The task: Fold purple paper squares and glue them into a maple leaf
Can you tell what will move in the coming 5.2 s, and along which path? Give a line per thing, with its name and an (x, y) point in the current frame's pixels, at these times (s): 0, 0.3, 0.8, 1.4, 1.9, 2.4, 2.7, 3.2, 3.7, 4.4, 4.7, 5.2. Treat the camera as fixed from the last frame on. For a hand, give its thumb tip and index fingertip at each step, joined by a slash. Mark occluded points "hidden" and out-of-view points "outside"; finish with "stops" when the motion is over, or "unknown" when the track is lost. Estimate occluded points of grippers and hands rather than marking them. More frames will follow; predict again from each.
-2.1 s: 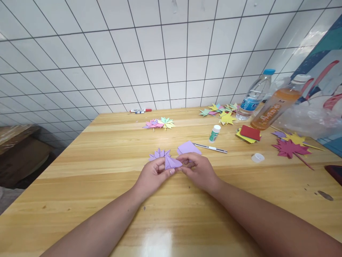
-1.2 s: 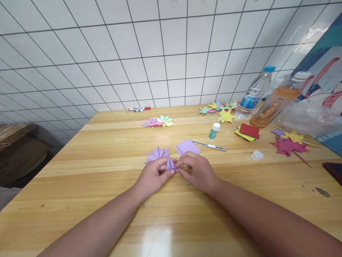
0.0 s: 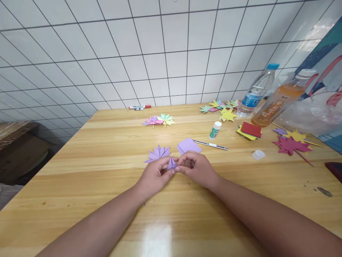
small folded purple paper piece: (172, 164) (172, 164) (172, 165) (172, 167) (173, 167) (176, 171) (174, 165) (176, 169) (179, 171) (179, 170) (177, 166) (177, 170)
left hand: (178, 170)/(180, 162) (177, 170)/(179, 163) (178, 170)/(180, 163) (177, 171)/(176, 152) (176, 172)/(175, 150) (175, 176)/(177, 151) (174, 165)/(170, 146) (175, 168)/(172, 172) (177, 171)/(178, 173) (176, 171)/(179, 171) (174, 166)/(173, 167) (175, 166)/(176, 166)
right hand: (177, 168)/(179, 166) (178, 167)/(178, 168) (177, 168)/(179, 170) (178, 168)/(179, 169) (179, 169)/(180, 169) (180, 170)/(181, 171) (179, 168)/(182, 171) (177, 170)/(177, 165) (180, 164)/(182, 162) (183, 168)/(175, 160) (181, 164)/(177, 165) (180, 165)/(178, 166)

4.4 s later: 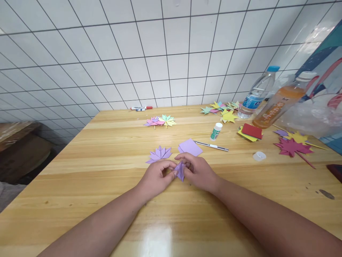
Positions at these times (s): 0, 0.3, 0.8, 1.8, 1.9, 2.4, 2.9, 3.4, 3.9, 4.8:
small folded purple paper piece: (180, 171) (178, 167) (178, 171) (174, 168) (173, 168) (173, 170) (173, 171) (173, 174) (172, 174) (172, 168)
left hand: (177, 171)/(180, 172) (175, 167)/(174, 167) (176, 167)/(177, 167) (174, 163)/(175, 164) (174, 163)/(175, 166) (175, 163)/(175, 168) (175, 165)/(175, 170) (177, 166)/(177, 174) (176, 165)/(173, 175) unknown
right hand: (184, 169)/(176, 160) (182, 165)/(178, 165) (181, 166)/(179, 167) (182, 164)/(175, 164) (182, 165)/(175, 165) (181, 167)/(176, 158) (179, 169)/(177, 169) stops

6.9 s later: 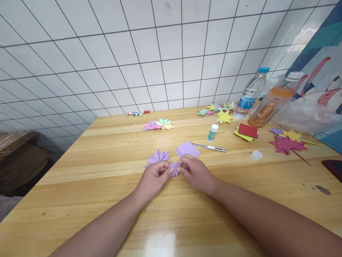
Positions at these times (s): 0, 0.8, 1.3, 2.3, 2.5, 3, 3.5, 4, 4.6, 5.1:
small folded purple paper piece: (174, 170) (172, 172) (174, 179) (174, 173) (174, 175) (176, 172) (198, 146) stops
purple paper maple leaf: (158, 157) (158, 157) (158, 157) (158, 157) (158, 157) (158, 157) (159, 161) (174, 185) (182, 178) (179, 175)
green and white glue stick: (213, 133) (213, 133) (213, 133) (213, 133) (213, 133) (213, 133) (214, 133) (208, 132) (197, 163) (189, 171)
left hand: (175, 170)/(173, 174) (177, 170)/(174, 177) (178, 176)/(175, 182) (175, 173)/(176, 175) (176, 175)/(176, 177) (174, 169)/(175, 171) (145, 168)/(158, 152) (158, 180)/(175, 174) (189, 201)/(187, 186) (192, 201)/(189, 182)
right hand: (179, 169)/(180, 170) (177, 174)/(178, 177) (177, 174)/(178, 174) (178, 170)/(178, 173) (178, 172)/(178, 175) (181, 167)/(181, 169) (212, 142)/(213, 134) (208, 138)/(210, 132) (192, 157)/(193, 162) (183, 169)/(185, 171)

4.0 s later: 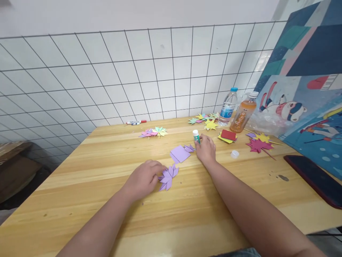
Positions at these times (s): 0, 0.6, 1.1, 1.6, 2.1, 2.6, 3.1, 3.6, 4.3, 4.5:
purple paper maple leaf: (168, 176) (175, 173) (173, 172) stops
green and white glue stick: (197, 136) (184, 158) (177, 164) (175, 160) (181, 155) (176, 161) (175, 157) (194, 132) (194, 135) (196, 137)
left hand: (155, 176)/(169, 171) (181, 193)/(179, 182) (184, 195)/(182, 179) (184, 196)/(180, 182) (183, 194)/(179, 181) (181, 194)/(180, 183) (181, 191)/(178, 186) (182, 193)/(178, 183) (181, 190)/(178, 182) (180, 190)/(177, 180)
right hand: (197, 141)/(198, 137) (182, 156)/(184, 160) (176, 167)/(177, 169) (174, 163)/(178, 165) (182, 156)/(184, 160) (174, 167)/(177, 167) (174, 162)/(177, 161) (198, 136)/(198, 133) (196, 142)/(200, 129) (193, 146)/(188, 140)

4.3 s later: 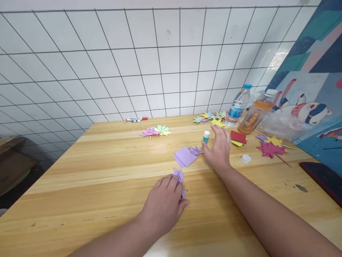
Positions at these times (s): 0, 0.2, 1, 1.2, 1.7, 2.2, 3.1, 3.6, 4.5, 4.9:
small folded purple paper piece: (195, 151) (195, 151) (189, 157) (184, 168) (182, 175) (182, 175) (181, 173) (183, 174) (183, 180) (183, 181)
purple paper maple leaf: (180, 177) (178, 177) (180, 180) (180, 182) (181, 185) (182, 186) (184, 189) (184, 188) (177, 186) (177, 187)
green and white glue stick: (206, 138) (218, 143) stops
left hand: (187, 200)/(183, 189) (186, 199)/(182, 186) (188, 200)/(185, 187) (189, 201)/(184, 187) (187, 198)/(183, 187) (188, 199)/(185, 182) (187, 197)/(185, 185) (187, 194)/(187, 187) (163, 165)/(163, 170) (160, 162)/(162, 169)
right hand: (204, 144)/(209, 131) (200, 149)/(194, 142) (190, 156)/(193, 157) (185, 167)/(190, 167) (185, 171)/(188, 173) (186, 172)/(189, 173) (183, 173)/(185, 168) (181, 168)/(188, 169) (183, 167)/(188, 175) (181, 168)/(184, 173)

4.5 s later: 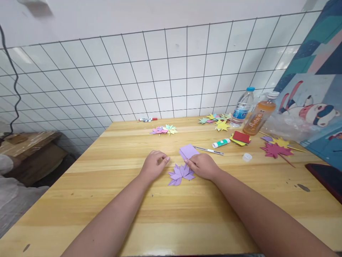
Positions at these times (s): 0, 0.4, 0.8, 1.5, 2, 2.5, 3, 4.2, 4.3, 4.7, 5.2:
small folded purple paper piece: (185, 170) (185, 171) (182, 172) hidden hidden hidden hidden (175, 177) (175, 177) hidden hidden
purple paper maple leaf: (180, 175) (180, 175) (179, 177) (174, 177) (178, 176) (179, 177) (181, 184) (172, 184) (172, 184) (174, 168) (177, 166)
left hand: (169, 157)/(169, 162) (167, 154)/(168, 161) (166, 153)/(168, 160) (166, 153)/(168, 160) (181, 183)/(179, 179) (179, 174)/(178, 174) (159, 150)/(163, 156) (157, 147)/(164, 155) (157, 147)/(164, 155) (157, 148)/(164, 156) (160, 149)/(166, 156)
right hand: (186, 160)/(191, 168) (185, 160)/(188, 166) (180, 165)/(178, 166) (177, 184)/(174, 183) (183, 165)/(179, 163) (181, 165)/(178, 163) (184, 194)/(189, 186) (188, 164)/(183, 163) (182, 180)/(174, 176) (175, 181)/(173, 162) (178, 195)/(173, 170)

